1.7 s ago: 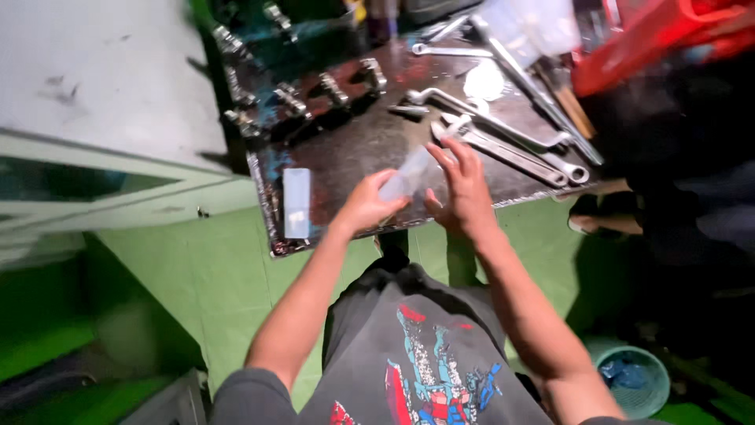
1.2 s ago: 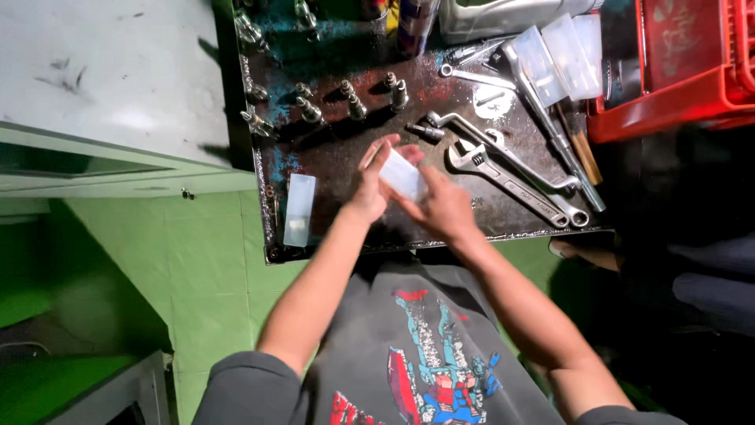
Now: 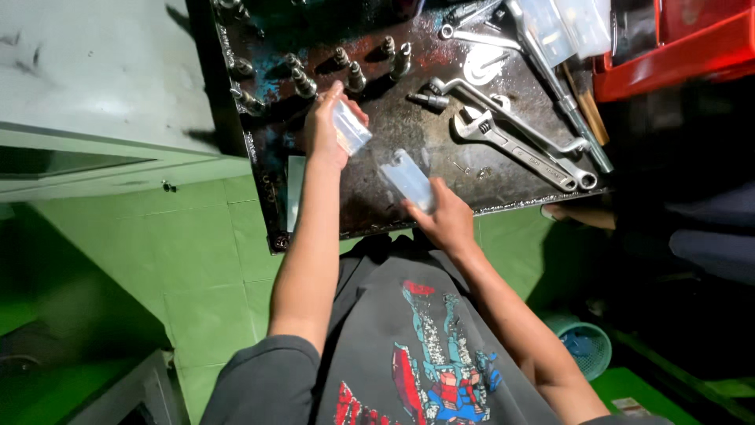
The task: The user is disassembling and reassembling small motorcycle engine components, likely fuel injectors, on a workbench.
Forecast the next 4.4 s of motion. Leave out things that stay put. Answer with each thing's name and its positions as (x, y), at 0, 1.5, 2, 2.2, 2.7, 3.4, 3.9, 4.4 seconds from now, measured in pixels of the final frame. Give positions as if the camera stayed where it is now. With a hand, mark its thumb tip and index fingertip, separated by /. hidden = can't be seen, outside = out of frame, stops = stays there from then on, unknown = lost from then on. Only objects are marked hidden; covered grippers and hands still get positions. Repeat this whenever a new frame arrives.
translucent plastic case body: (408, 181) (423, 182) (441, 170) (469, 168) (489, 170) (485, 165) (487, 167) hidden
short translucent plastic case cap: (349, 128) hidden (354, 174) stops
clear plastic parts bag: hidden (396, 162) (410, 148) (423, 151) (423, 152) (428, 158) (430, 161) (440, 163)
thin metal valve rod: hidden hidden hidden hidden (418, 145) (425, 147) (429, 150) (438, 151)
left hand: (339, 83)/(344, 99) (398, 150)/(409, 139) (399, 136)/(404, 123) (395, 136)/(400, 126) (389, 148)/(394, 140) (406, 150)/(407, 145) (423, 161)/(416, 146) (421, 148)/(420, 151)
right hand: (406, 206)/(424, 186) (414, 201)/(423, 161) (440, 191)/(452, 161) (473, 187)/(482, 157) (446, 173)/(454, 146) (444, 176)/(450, 148) (442, 175)/(448, 148) (452, 181)/(454, 152)

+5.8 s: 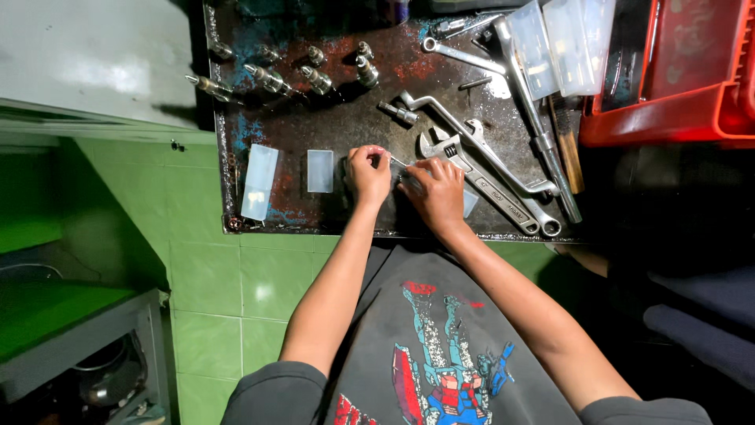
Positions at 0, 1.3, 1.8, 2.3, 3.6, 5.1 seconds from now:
translucent plastic case body: (458, 197) (437, 184) stops
thin metal valve rod: (398, 162) (370, 234) (423, 195) (440, 152) (473, 124) hidden
cylindrical steel injector body: hidden outside outside (356, 153) (441, 147) (283, 203)
left hand: (386, 155)/(382, 153) outside outside (372, 158)/(369, 136) (463, 149)/(458, 127) (274, 218)/(264, 194)
right hand: (403, 187)/(408, 171) (367, 245)/(365, 227) (415, 201)/(436, 177) (425, 158)/(461, 145) (476, 133)/(477, 126) unknown

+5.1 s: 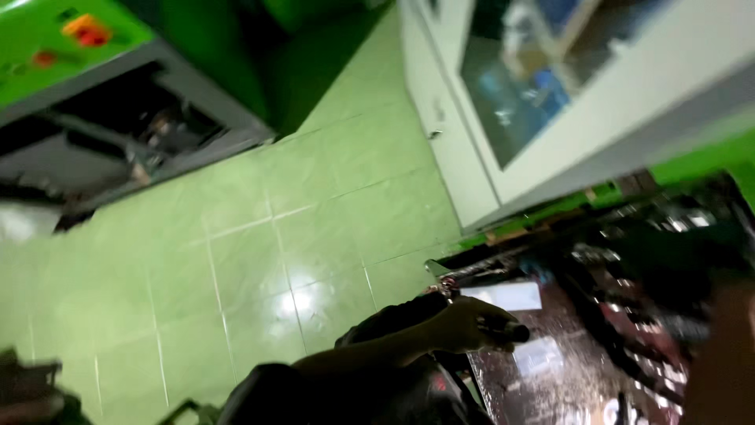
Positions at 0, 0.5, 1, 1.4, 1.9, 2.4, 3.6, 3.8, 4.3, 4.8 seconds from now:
cylindrical steel injector body: (510, 334) (560, 356) (603, 416) outside outside outside (603, 401) (613, 421) outside outside
left hand: (510, 351)/(519, 322) (558, 375)/(578, 359) outside outside outside outside (602, 406)/(611, 401) outside outside outside

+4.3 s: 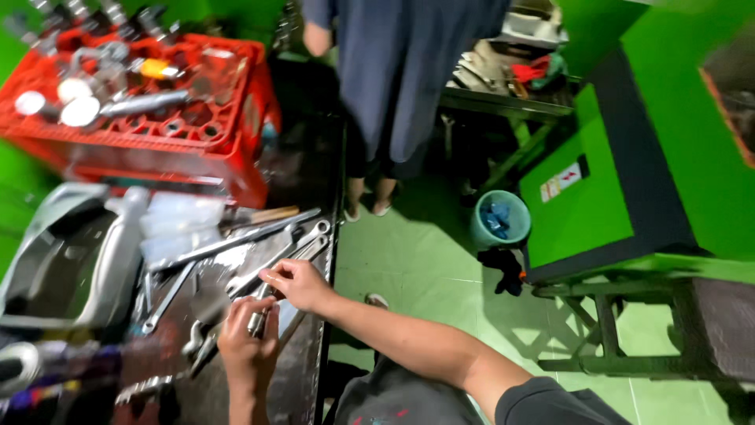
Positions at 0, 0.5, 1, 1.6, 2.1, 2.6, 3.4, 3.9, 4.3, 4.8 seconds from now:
cylindrical steel injector body: (258, 316) (307, 253) (251, 327) outside (204, 423) (211, 405) (230, 387) (220, 382) (213, 393) (229, 392)
short steel socket bit tool: (194, 361) (194, 361) (194, 361) (194, 361) (190, 365) (196, 376) (217, 351) (205, 355) (196, 359) (209, 366)
left hand: (270, 307)/(267, 301) (311, 254)/(306, 246) (259, 318)/(247, 318) outside (216, 416)/outside (209, 398)/(205, 391) (210, 370)/(230, 362) (190, 375)/(219, 365) (193, 373)/(215, 373) (215, 370)/(231, 381)
right hand: (261, 272)/(273, 285) (314, 221)/(316, 235) (246, 297)/(252, 302) (191, 395)/(204, 398) (200, 365)/(197, 356) (204, 359)/(187, 364) (197, 351)/(216, 344) (181, 357)/(206, 346) (169, 361)/(198, 344) (175, 359)/(175, 367)

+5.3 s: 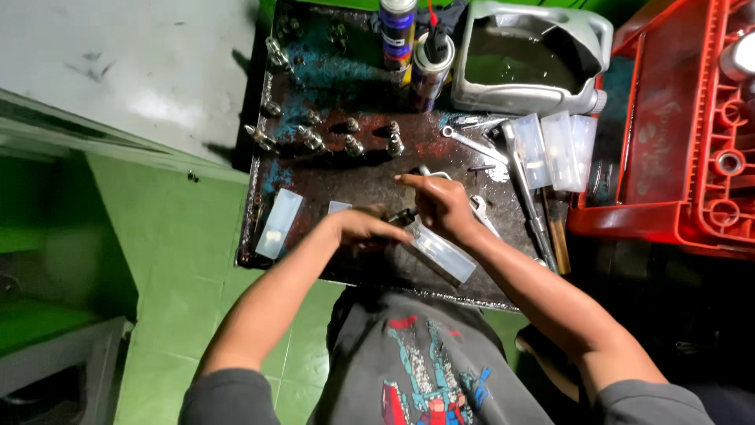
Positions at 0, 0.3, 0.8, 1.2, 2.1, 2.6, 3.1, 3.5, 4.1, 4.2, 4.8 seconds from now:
cylindrical steel injector body: (396, 220) (398, 207) (403, 200) (403, 208) (390, 216) (374, 209) (320, 202) (270, 178) (267, 135) (267, 129) (261, 134)
short steel socket bit tool: (419, 203) (422, 199) (425, 189) (422, 204) (398, 201) (384, 199) (403, 190) (399, 168) stops
left hand: (413, 231)/(401, 234) (403, 222)/(397, 208) (409, 219)/(393, 211) (402, 214)/(392, 208) (384, 226)/(379, 226) (368, 224)/(362, 220) (316, 218)/(327, 196) (268, 180)/(278, 172) (273, 135)/(287, 136) (274, 129)/(287, 129) (271, 132)/(283, 135)
right hand: (420, 189)/(403, 178) (426, 183)/(409, 173) (430, 179)/(410, 177) (423, 182)/(412, 187) (408, 199)/(394, 198) (394, 185)/(376, 180) (407, 206)/(411, 191) (381, 100)/(385, 101) (362, 70)/(361, 70) (359, 70)/(359, 65) (364, 62)/(374, 67)

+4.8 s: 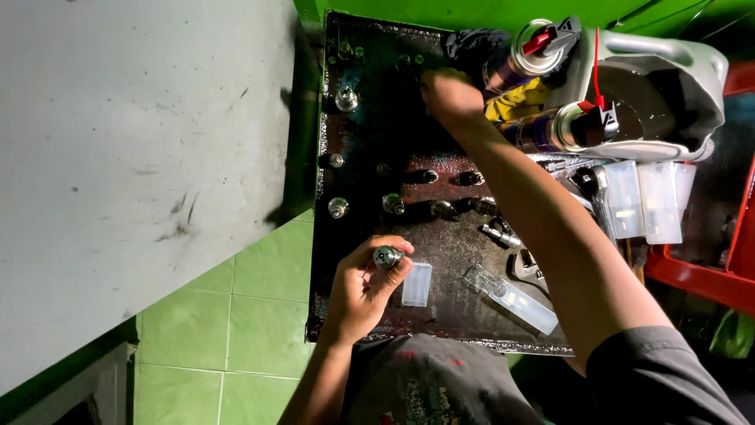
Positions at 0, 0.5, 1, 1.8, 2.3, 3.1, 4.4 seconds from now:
cylindrical steel injector body: (386, 257) (380, 258) (433, 264) (448, 291) (471, 288) (443, 289) (432, 277)
left hand: (406, 263)/(408, 252) (401, 262)/(402, 251) (455, 276)/(449, 258) (471, 302)/(468, 288) (486, 301)/(482, 284) (458, 298)/(450, 277) (445, 286)/(439, 274)
right hand: (420, 83)/(430, 87) (421, 89)/(427, 89) (534, 212)/(534, 198) (624, 101)/(621, 95) (502, 295)/(503, 285) (458, 176)/(451, 175) (443, 157)/(456, 145)

